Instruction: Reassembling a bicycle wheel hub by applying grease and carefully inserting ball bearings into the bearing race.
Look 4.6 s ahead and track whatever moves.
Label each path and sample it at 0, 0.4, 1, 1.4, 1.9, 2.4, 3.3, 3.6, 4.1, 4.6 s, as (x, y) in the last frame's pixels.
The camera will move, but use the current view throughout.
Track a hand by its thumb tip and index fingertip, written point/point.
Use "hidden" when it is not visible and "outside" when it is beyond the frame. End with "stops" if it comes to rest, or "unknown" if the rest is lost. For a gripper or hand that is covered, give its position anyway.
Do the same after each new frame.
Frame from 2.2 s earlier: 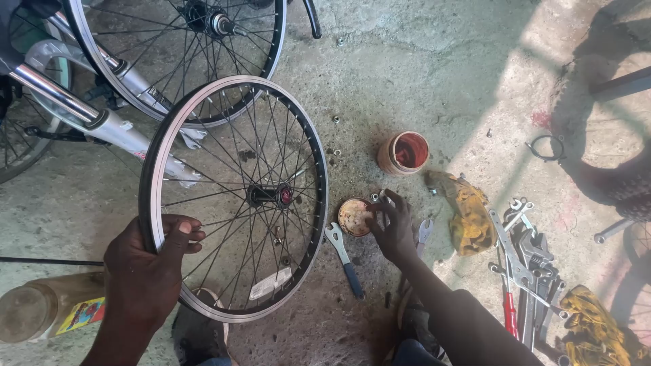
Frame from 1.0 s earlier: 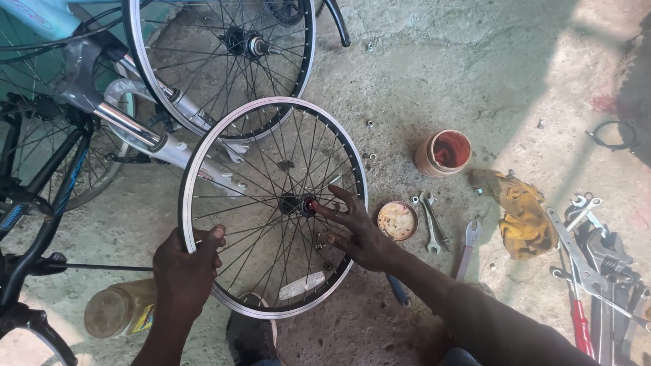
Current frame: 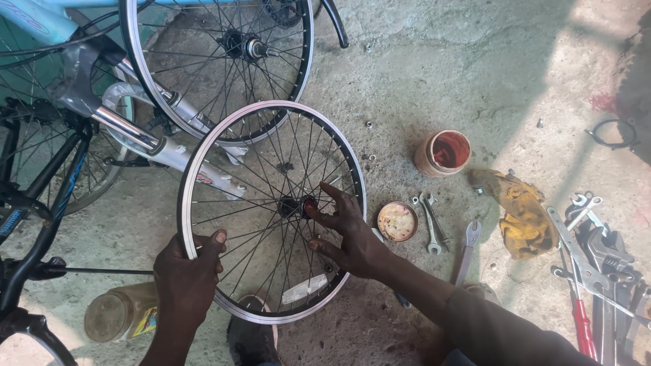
black spoked bicycle wheel with silver rim and white reflector: (280, 209) (279, 210) (346, 206) (327, 244) (303, 236) (303, 238) (307, 247) (309, 245) (310, 244) (265, 229)
left hand: (222, 237)/(216, 251) (210, 235)/(214, 239) (308, 251)/(308, 200) (308, 256)/(305, 254) (294, 249)/(285, 251) (299, 253)/(288, 252) (304, 263)/(292, 255) (312, 267)/(294, 251) (310, 264)/(296, 253) (284, 264)/(253, 269)
right hand: (308, 244)/(303, 215) (313, 248)/(330, 192) (371, 221)/(374, 190) (347, 234)/(340, 197) (326, 279)/(316, 237) (324, 285)/(317, 245) (322, 278)/(319, 247) (321, 278)/(318, 243) (328, 283)/(328, 254) (425, 219)/(422, 208)

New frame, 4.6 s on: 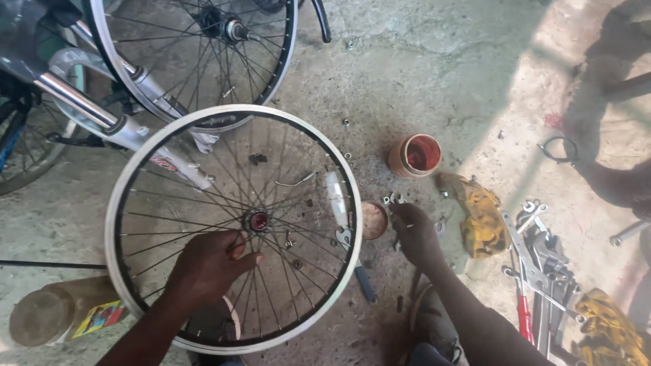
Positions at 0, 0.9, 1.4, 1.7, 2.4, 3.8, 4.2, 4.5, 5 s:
black spoked bicycle wheel with silver rim and white reflector: (239, 226) (246, 243) (250, 249) (247, 246) (278, 234) (282, 240) (282, 238) (284, 244) (285, 246)
left hand: (257, 262)/(224, 266) (271, 272)/(254, 271) (270, 280)/(257, 283) (270, 275)/(253, 283) (300, 271)/(287, 276) (294, 269)/(293, 276) (298, 280)/(286, 283) (297, 288)/(288, 285) (301, 288)/(289, 288)
right hand: (396, 221)/(394, 210) (372, 238)/(370, 223) (366, 236)/(366, 223) (376, 232)/(369, 226) (336, 232)/(333, 233) (292, 290)/(292, 253) (307, 275)/(300, 243) (306, 274)/(302, 246) (304, 274)/(303, 247)

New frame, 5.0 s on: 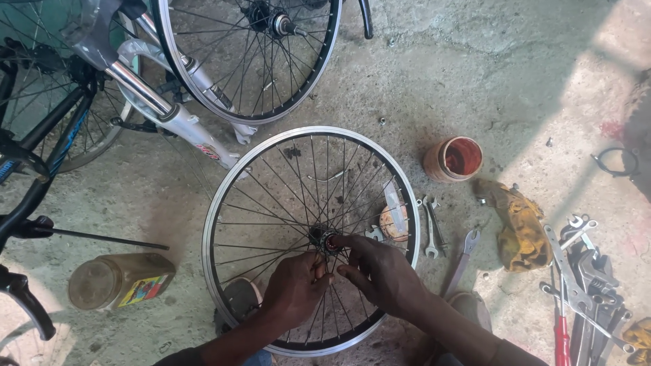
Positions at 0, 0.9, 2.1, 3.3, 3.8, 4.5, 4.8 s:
black spoked bicycle wheel with silver rim and white reflector: (314, 239) (314, 243) (317, 243) (346, 264) (316, 253) (321, 251) (314, 248)
left hand: (329, 282)/(317, 282) (328, 286)/(317, 283) (332, 287)/(322, 282) (328, 299)/(331, 251) (300, 278)/(298, 269) (314, 274)/(301, 266) (307, 269)/(296, 265)
right hand: (336, 270)/(335, 242) (340, 274)/(335, 244) (345, 264)/(363, 234) (375, 278)/(374, 243) (492, 180)/(506, 155) (443, 182)/(459, 151) (446, 181)/(461, 148)

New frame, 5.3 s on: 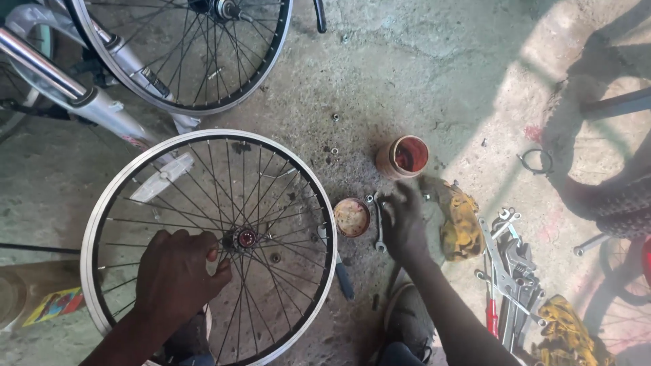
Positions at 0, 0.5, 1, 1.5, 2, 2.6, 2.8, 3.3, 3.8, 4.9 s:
black spoked bicycle wheel with silver rim and white reflector: (217, 247) (224, 253) (225, 253) (231, 255) (239, 256) (242, 256) (242, 257) (241, 257) (240, 254) (211, 245)
left hand: (221, 266)/(203, 264) (226, 269)/(215, 267) (228, 270)/(215, 268) (233, 271)/(221, 267) (235, 274)/(225, 269) (239, 279)/(228, 270) (240, 278)/(228, 270) (237, 278)/(228, 269) (235, 270)/(219, 273) (224, 289)/(190, 297)
right hand: (382, 212)/(385, 199) (369, 231)/(360, 220) (361, 234)/(358, 232) (359, 223)/(354, 217) (289, 265)/(266, 251) (284, 270)/(263, 256) (279, 269)/(263, 257) (282, 291)/(263, 266) (282, 288)/(264, 268) (344, 238)/(344, 226)

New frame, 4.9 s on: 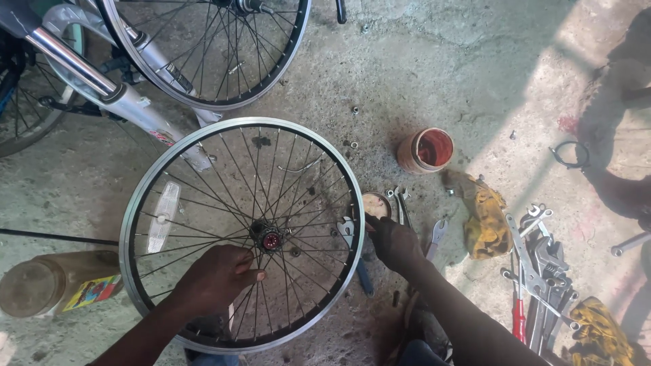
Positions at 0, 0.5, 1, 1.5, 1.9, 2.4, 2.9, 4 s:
black spoked bicycle wheel with silver rim and white reflector: (248, 235) (271, 236) (274, 237) stops
left hand: (260, 277)/(229, 283) (287, 270)/(256, 276) (290, 278)/(263, 282) (289, 280)/(264, 285) (289, 281)/(262, 284) (289, 280)/(268, 286) (289, 280)/(263, 285) (288, 280)/(261, 285)
right hand: (373, 232)/(373, 221) (370, 209)/(368, 202) (303, 266)/(286, 237) (300, 273)/(283, 247) (307, 264)/(298, 237) (295, 276)/(288, 251) (309, 258)/(304, 234) (310, 259)/(305, 240)

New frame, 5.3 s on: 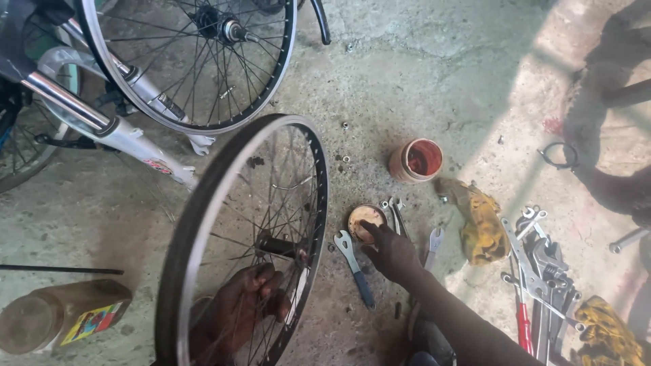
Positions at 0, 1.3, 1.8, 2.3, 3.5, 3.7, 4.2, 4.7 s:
black spoked bicycle wheel with silver rim and white reflector: (254, 246) (243, 254) (244, 254) (241, 254) (228, 249) (228, 251) stops
left hand: (263, 284)/(256, 287) (248, 285)/(249, 293) (248, 286)/(251, 293) (245, 283)/(248, 292) (230, 256)/(242, 287) (232, 258)/(242, 288) (238, 269)/(243, 290) (239, 276)/(244, 291)
right hand: (367, 250)/(364, 222) (315, 275)/(300, 252) (312, 280)/(297, 257) (309, 294)/(299, 262) (349, 244)/(354, 218) (350, 245)/(355, 217) (351, 243)/(354, 218) (372, 235)/(366, 221)

